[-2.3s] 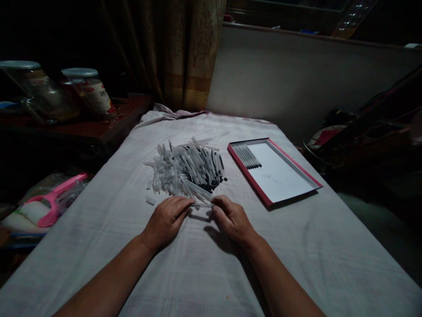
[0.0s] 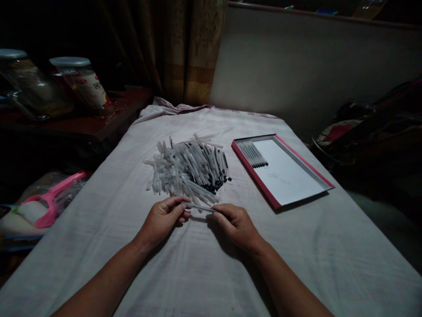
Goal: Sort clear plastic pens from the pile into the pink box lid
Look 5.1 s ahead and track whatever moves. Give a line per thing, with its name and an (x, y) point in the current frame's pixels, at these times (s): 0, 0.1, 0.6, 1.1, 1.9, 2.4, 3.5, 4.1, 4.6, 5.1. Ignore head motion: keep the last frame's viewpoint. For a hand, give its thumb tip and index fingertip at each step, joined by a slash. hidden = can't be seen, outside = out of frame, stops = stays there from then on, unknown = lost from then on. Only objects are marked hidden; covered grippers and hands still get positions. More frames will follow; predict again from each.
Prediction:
clear plastic pen: (201, 209) (200, 207) (268, 146) (260, 153) (262, 153) stops
clear plastic pen: hidden hidden hidden hidden hidden hidden (183, 196) (188, 197) (194, 201) (193, 201)
clear pen cap: (189, 206) (188, 204) (262, 139) (255, 146) (257, 146) hidden hidden hidden hidden hidden
thin black pen refill: hidden hidden hidden hidden hidden hidden (208, 201) (222, 195) (210, 202) hidden
left hand: (191, 205)/(188, 203) (191, 205)/(188, 202) (180, 190)/(180, 190) (181, 194)/(182, 194) (183, 195)/(184, 194) (184, 196)/(185, 194) (180, 203)/(183, 198) (178, 201)/(182, 195) (186, 207)/(189, 200) (187, 207)/(189, 200)
right hand: (215, 213)/(208, 215) (214, 213)/(206, 215) (273, 155)/(271, 156) (263, 152)/(262, 154) (267, 161)/(264, 158) (251, 167)/(245, 164) (211, 204)/(210, 204) (251, 189)/(249, 190) (224, 202)/(221, 199) (231, 180)/(229, 178)

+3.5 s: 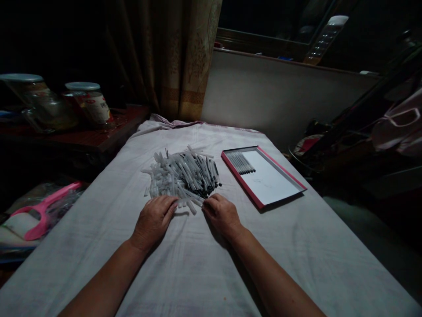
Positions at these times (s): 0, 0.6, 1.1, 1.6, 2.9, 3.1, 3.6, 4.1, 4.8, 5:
clear plastic pen: (179, 200) (184, 200) (189, 204) (188, 204) (197, 211) stops
thin black pen refill: (202, 205) (213, 197) (204, 204) hidden hidden hidden hidden hidden hidden hidden
small black pen end plug: (220, 185) (220, 185) (220, 185) (221, 184) (207, 211) stops
left hand: (177, 205)/(179, 202) (175, 205)/(178, 199) (182, 208)/(185, 204) (182, 209)/(185, 203) (188, 215)/(192, 210) stops
right hand: (205, 207)/(203, 207) (236, 190)/(236, 192) (215, 202)/(212, 201) (221, 186)/(220, 184) (209, 210)/(206, 218) (209, 211)/(205, 211) (209, 212)/(205, 210) (210, 212)/(206, 211) (210, 213)/(206, 213) (209, 211)/(207, 217)

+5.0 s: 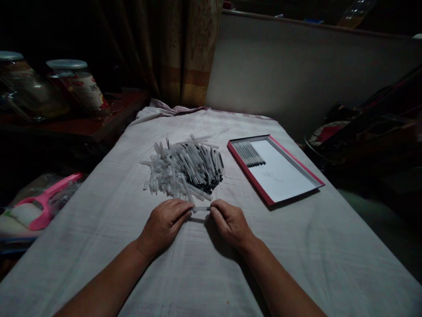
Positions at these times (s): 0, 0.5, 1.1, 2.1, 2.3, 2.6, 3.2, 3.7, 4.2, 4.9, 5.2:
clear plastic pen: (200, 209) (203, 208) (226, 191) (221, 203) (217, 204) (209, 207) (207, 209) (263, 147) (258, 151) stops
clear pen cap: hidden hidden hidden (182, 193) (185, 196) (189, 198) (192, 208) (255, 142) (252, 145) (252, 146) hidden
left hand: (189, 213)/(194, 207) (186, 209)/(190, 202) (182, 185)/(183, 189) (187, 192)/(181, 190) (190, 195)/(182, 192) (193, 200)/(187, 197) (193, 209)/(195, 209) (188, 195)/(187, 189) (189, 195)/(188, 194) stops
right hand: (212, 208)/(210, 215) (217, 205)/(214, 213) (238, 191)/(235, 195) (234, 200)/(227, 196) (231, 200)/(224, 197) (222, 208)/(215, 204) (216, 213)/(208, 214) (266, 159)/(263, 159) (260, 151)/(260, 152) (263, 152)/(259, 151) (240, 158)/(235, 156)

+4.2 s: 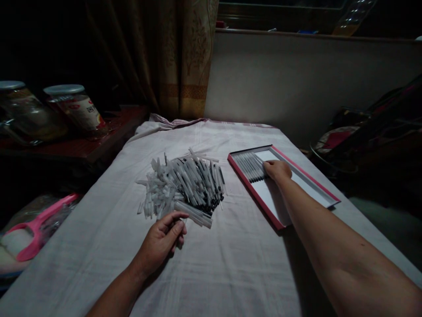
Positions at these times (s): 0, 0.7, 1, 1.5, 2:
right hand: (264, 163)/(264, 164) (267, 164)/(262, 163) (242, 175)/(237, 172) (210, 198)/(212, 196) (225, 204)/(222, 200)

